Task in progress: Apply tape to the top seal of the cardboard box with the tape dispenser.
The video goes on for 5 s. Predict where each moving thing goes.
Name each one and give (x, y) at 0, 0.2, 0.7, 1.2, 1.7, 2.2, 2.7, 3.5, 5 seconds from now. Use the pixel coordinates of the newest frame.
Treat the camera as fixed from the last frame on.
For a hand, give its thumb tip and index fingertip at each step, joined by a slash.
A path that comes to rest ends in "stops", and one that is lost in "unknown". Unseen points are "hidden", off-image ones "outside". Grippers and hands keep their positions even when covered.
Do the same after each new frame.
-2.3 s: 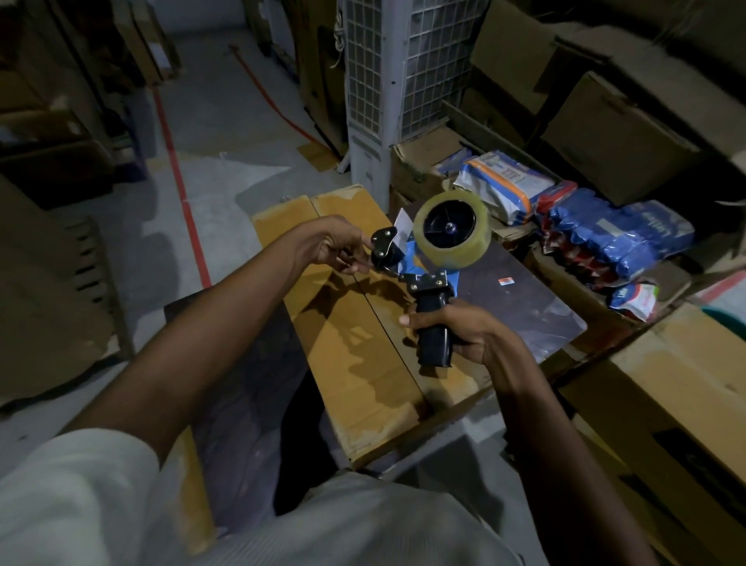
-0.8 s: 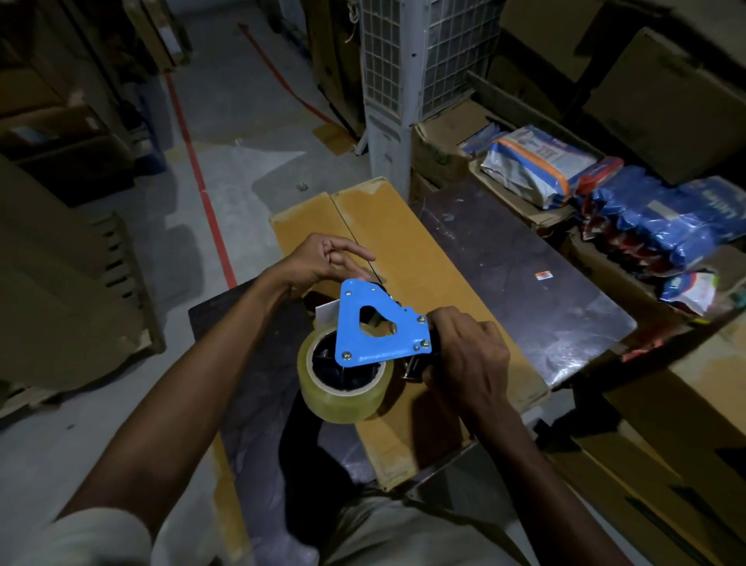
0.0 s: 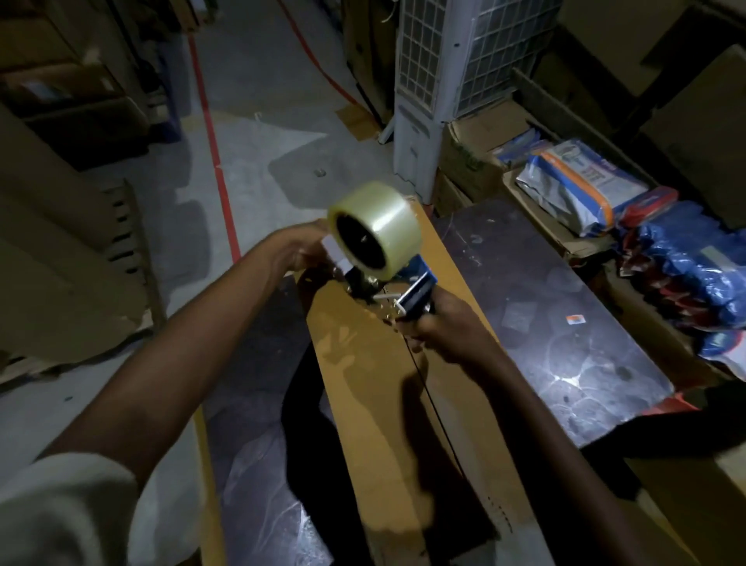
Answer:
blue tape dispenser with clear tape roll: (385, 263) (391, 235) (392, 218) (407, 225) (403, 234) (390, 243) (379, 251) (402, 283) (423, 332)
left hand: (346, 268)/(349, 249) (342, 225)/(343, 226) (328, 220)/(336, 227) (341, 214)/(337, 192) (337, 193)/(330, 166) (338, 209)/(331, 186) (340, 208)/(340, 228) (339, 209)/(333, 215) (369, 285)/(382, 265)
right hand: (403, 323)/(402, 304) (403, 293)/(402, 286) (396, 273)/(400, 269) (404, 281)/(407, 286) (396, 287)/(403, 285) (381, 291)/(390, 284) (378, 295)/(389, 286) (393, 333)/(408, 344) (421, 386)/(438, 396)

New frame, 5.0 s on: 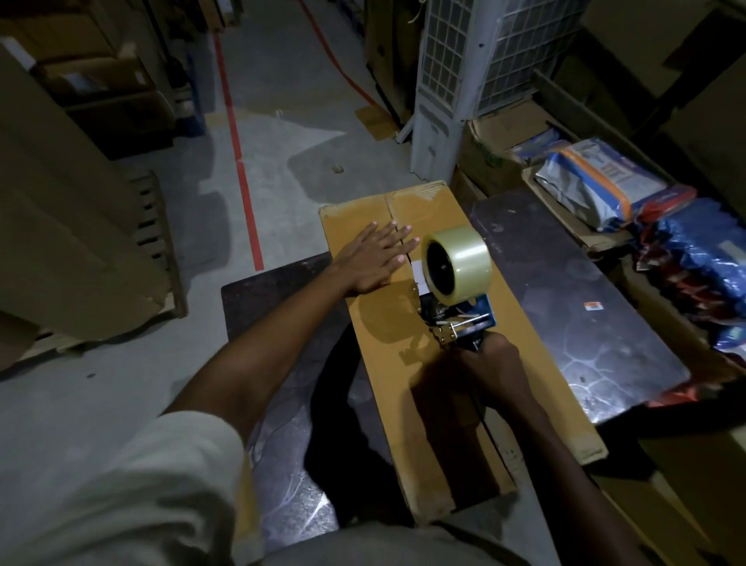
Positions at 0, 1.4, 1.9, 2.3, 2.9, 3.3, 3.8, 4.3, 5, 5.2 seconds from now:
blue tape dispenser with clear tape roll: (455, 299) (476, 347) (479, 351) (475, 351) (514, 421) (511, 425) (539, 468) (551, 486) (563, 529) (580, 562)
left hand: (402, 257)/(414, 240) (404, 284)/(420, 273) (417, 309)/(429, 298) (419, 313)/(427, 302) (419, 314)/(437, 300) (455, 396)/(445, 396) (455, 393)/(472, 373) (479, 532)/(477, 429) (491, 515)/(480, 429) (494, 515)/(484, 426)
right hand: (452, 347)/(467, 359) (472, 402)/(489, 405) (475, 406)/(489, 409) (473, 403)/(493, 413) (523, 494)/(522, 485) (515, 493)/(531, 503) (536, 538)/(551, 551) (542, 554)/(548, 565) outside outside

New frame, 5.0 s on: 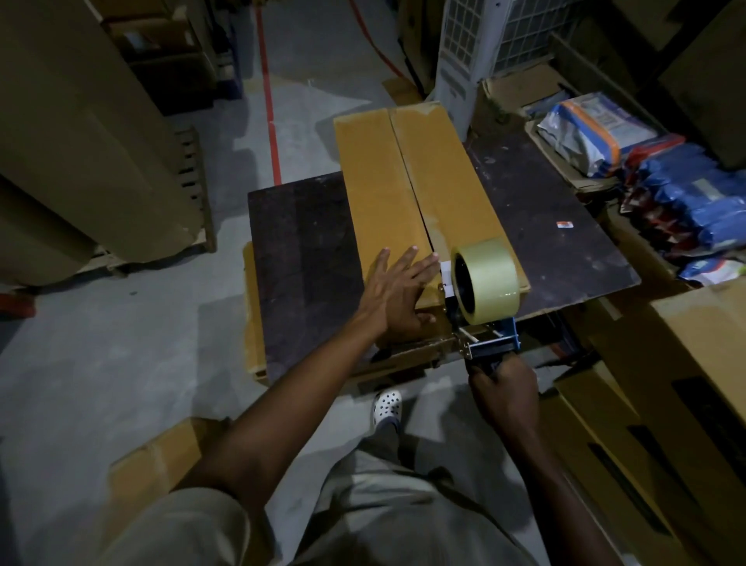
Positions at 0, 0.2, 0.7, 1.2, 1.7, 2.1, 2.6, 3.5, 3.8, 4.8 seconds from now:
blue tape dispenser with clear tape roll: (483, 316) (492, 338) (496, 348) (501, 409) (517, 389) (534, 376) (531, 358) (593, 373) (575, 365) (528, 332)
long brown cardboard box: (421, 214) (421, 214) (421, 214) (421, 214) (421, 214) (421, 214) (414, 220) (371, 266) stops
left hand: (435, 319)/(434, 262) (437, 320)/(437, 260) (439, 321)/(449, 264) (445, 319)/(456, 268) (478, 297)/(476, 264) (487, 302)/(472, 250) (389, 276)/(373, 283) (486, 254)/(466, 237) (514, 301)/(506, 250) (434, 337)/(420, 255)
right hand: (473, 368)/(480, 382) (481, 387)/(486, 405) (480, 395)/(484, 411) (488, 457)/(501, 474) (503, 433)/(505, 442) (511, 422)/(511, 431) (497, 403)/(502, 416) (549, 413)/(553, 428) (535, 404)/(541, 419) (493, 377)/(492, 385)

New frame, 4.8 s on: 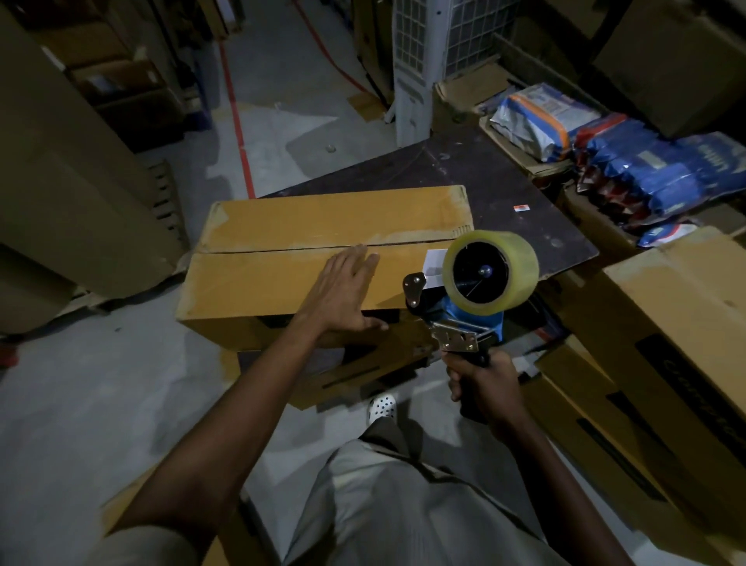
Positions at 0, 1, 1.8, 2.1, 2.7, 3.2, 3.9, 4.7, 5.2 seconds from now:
blue tape dispenser with clear tape roll: (474, 307) (443, 309) (432, 314) (450, 305) (515, 328) (534, 337) (519, 283) (496, 273) (498, 270)
left hand: (391, 325)/(370, 249) (303, 265)/(286, 245) (217, 256)/(182, 273) (322, 264)/(331, 290) (426, 316)/(440, 324) (451, 274)/(455, 287) (472, 170)/(459, 178) (452, 180)/(447, 184) (472, 192)/(462, 194)
right hand: (446, 354)/(448, 363) (419, 358)/(429, 369) (410, 365)/(416, 370) (420, 357)/(428, 363) (476, 382)/(487, 396) (501, 387)/(512, 397) (493, 323)/(497, 334) (471, 312)/(471, 317) (470, 307)/(469, 313)

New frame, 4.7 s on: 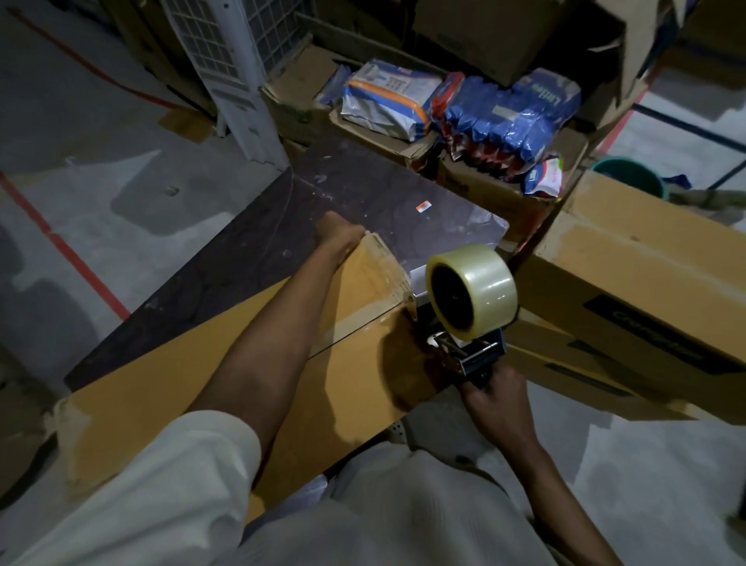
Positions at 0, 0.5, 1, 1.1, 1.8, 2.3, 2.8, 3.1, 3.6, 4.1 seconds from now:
blue tape dispenser with clear tape roll: (465, 327) (465, 323) (466, 318) (463, 315) (507, 372) (510, 367) (519, 370) (517, 364) (545, 397) (530, 412)
left hand: (359, 226)/(354, 230) (387, 232)/(374, 235) (403, 237)/(384, 224) (402, 234)/(381, 224) (412, 244)/(381, 213) (434, 301)/(402, 260) (440, 314)/(436, 298) (436, 315)/(430, 304) (444, 316)/(444, 299) (443, 312)/(444, 298)
right hand: (461, 380)/(468, 393) (457, 376)/(464, 389) (460, 374)/(466, 382) (459, 373)/(465, 378) (506, 439)/(522, 453) (506, 431)/(525, 445) (508, 424)/(518, 435) (513, 425)/(516, 432) (541, 469)/(546, 464) (535, 476)/(543, 482)

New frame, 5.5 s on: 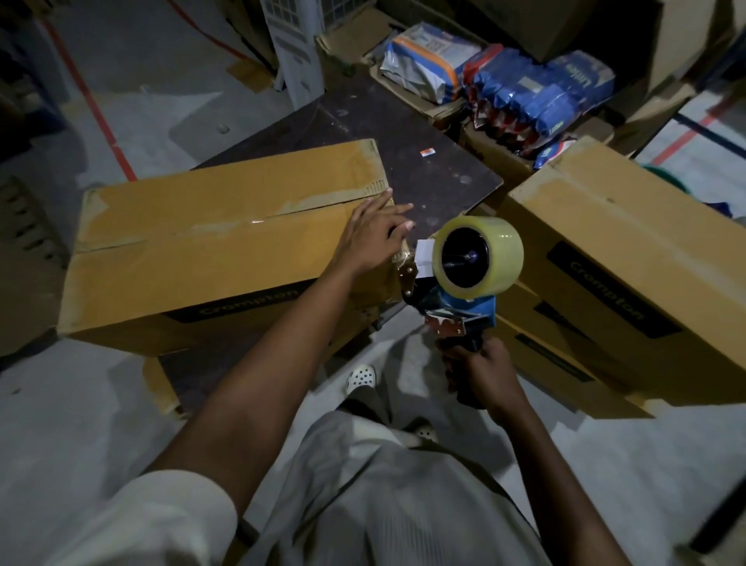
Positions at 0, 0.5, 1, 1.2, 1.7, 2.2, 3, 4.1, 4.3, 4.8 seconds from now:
blue tape dispenser with clear tape roll: (462, 291) (451, 294) (454, 295) (457, 293) (458, 287) (455, 287) (454, 341) (333, 318) (297, 299) (294, 239)
long brown cardboard box: (233, 243) (233, 243) (233, 243) (233, 243) (233, 243) (233, 243) (233, 243) (250, 235) (260, 233) (308, 182)
left hand: (408, 223)/(412, 228) (409, 224)/(413, 227) (412, 226)/(415, 229) (412, 226)/(414, 232) (413, 229)/(417, 234) (414, 231)/(419, 235) (405, 245)/(393, 239) (130, 288)/(80, 296) (134, 284)/(76, 303) (205, 261)/(209, 275)
right hand: (449, 348)/(445, 355) (436, 348)/(436, 358) (439, 352)/(438, 361) (439, 354)/(441, 357) (446, 350)/(441, 344) (447, 350)/(444, 349) (456, 389)/(460, 394) (331, 377)/(343, 389) (294, 359)/(311, 361) (274, 305)/(288, 308)

